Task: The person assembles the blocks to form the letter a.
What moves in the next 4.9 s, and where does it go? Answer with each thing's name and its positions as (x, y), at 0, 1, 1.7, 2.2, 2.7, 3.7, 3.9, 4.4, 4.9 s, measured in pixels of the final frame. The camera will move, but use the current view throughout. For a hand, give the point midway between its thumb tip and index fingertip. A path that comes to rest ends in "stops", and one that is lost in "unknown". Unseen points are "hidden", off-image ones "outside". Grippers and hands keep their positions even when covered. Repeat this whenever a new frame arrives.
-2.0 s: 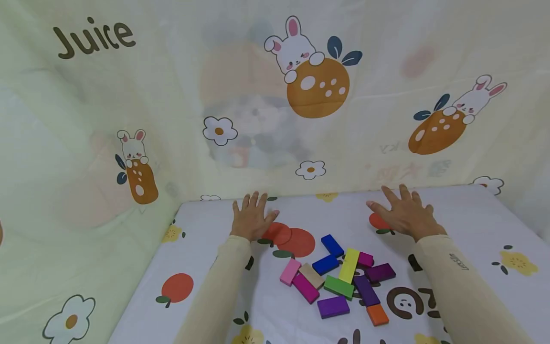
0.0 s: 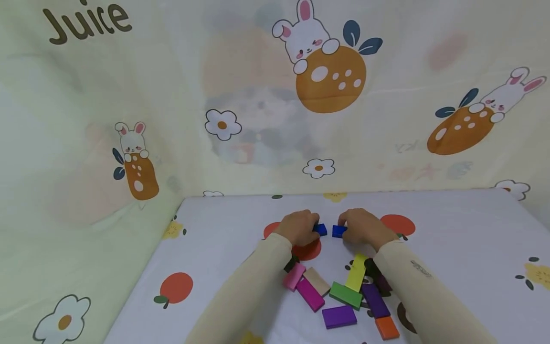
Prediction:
blue block: (320, 229) (327, 220) hidden hidden hidden hidden hidden hidden hidden
blue block: (340, 231) (341, 221) stops
long yellow block: (357, 272) (357, 272) (355, 275) (355, 266) (362, 248) (359, 235) stops
left hand: (324, 230) (336, 222) stops
right hand: (348, 231) (354, 223) (362, 259) (358, 252) (367, 238) (362, 225) stops

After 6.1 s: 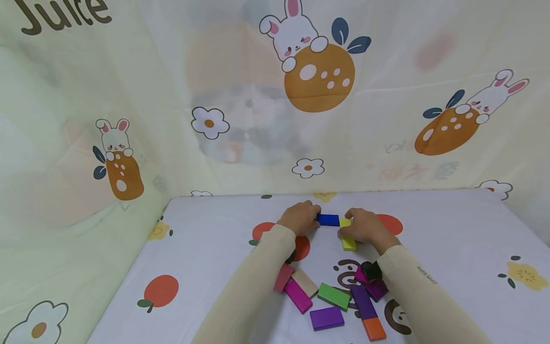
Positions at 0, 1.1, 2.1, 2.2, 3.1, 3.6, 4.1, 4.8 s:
green block: (333, 296) (333, 296) (333, 296) (333, 296) (333, 296) (333, 296) (333, 296) (331, 279)
left hand: (326, 219) (325, 219) (326, 219) (325, 219) (326, 219) (327, 217) (313, 257) (305, 279)
right hand: (350, 225) (349, 224) (348, 225) (348, 225) (349, 223) (349, 223) (341, 260) (336, 280)

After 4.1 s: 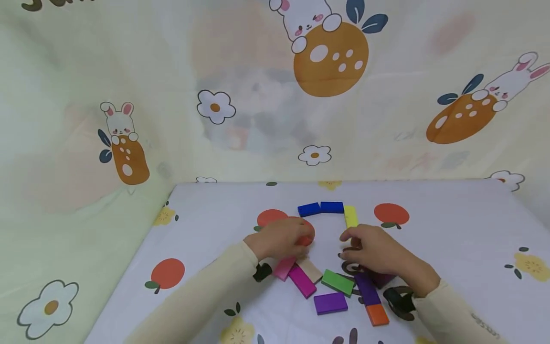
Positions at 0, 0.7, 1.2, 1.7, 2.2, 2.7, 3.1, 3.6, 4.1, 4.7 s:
green block: (338, 282) (335, 265) (335, 252) (336, 245) (338, 244) (337, 239) stops
tan wooden block: (310, 270) (309, 269) (311, 254) (316, 246) hidden hidden hidden hidden hidden (313, 243)
left hand: (318, 244) (310, 265) (317, 251) (324, 243) (339, 241) (338, 238) (338, 237) (338, 238) (339, 237) (323, 244)
right hand: (346, 247) (340, 267) (342, 252) (345, 243) (360, 220) (360, 220) (360, 220) (361, 224) (361, 223) (357, 229)

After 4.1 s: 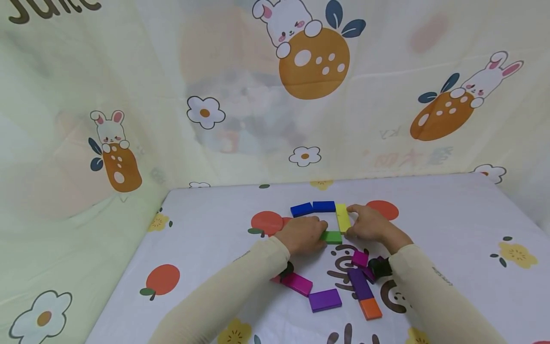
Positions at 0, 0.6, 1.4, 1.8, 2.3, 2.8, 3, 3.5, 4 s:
left hand: (331, 236) (317, 243) (318, 238) (320, 237) (323, 237) (324, 235) (325, 237) (325, 237) (319, 218)
right hand: (353, 221) (349, 226) (340, 238) (339, 237) (340, 238) (350, 224) (354, 222) (355, 223) (357, 226)

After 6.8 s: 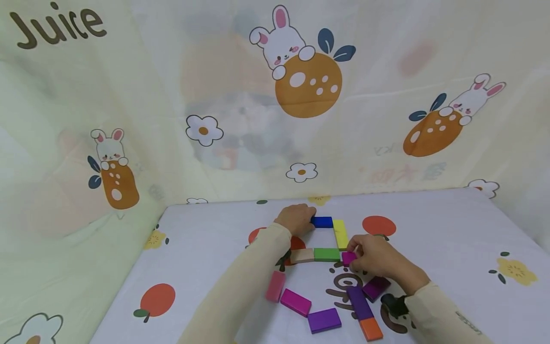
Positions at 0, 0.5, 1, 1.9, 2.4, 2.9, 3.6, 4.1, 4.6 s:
blue block: (310, 222) (310, 222) (306, 223) (299, 225) stops
left hand: (320, 222) (320, 222) (328, 222) (328, 255) stops
right hand: (355, 258) (353, 257) (352, 256) (352, 255) (352, 255) (352, 252) (354, 246) stops

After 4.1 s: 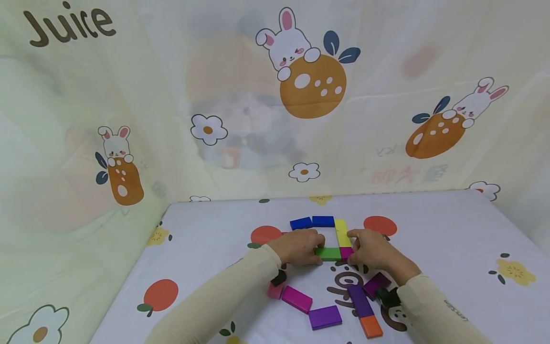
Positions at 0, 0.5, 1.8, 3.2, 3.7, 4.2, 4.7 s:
light pink block: (275, 289) (275, 289) (278, 281) (282, 271) stops
right hand: (354, 246) (355, 246) (311, 297) (306, 299) (305, 299) (302, 300) (305, 295)

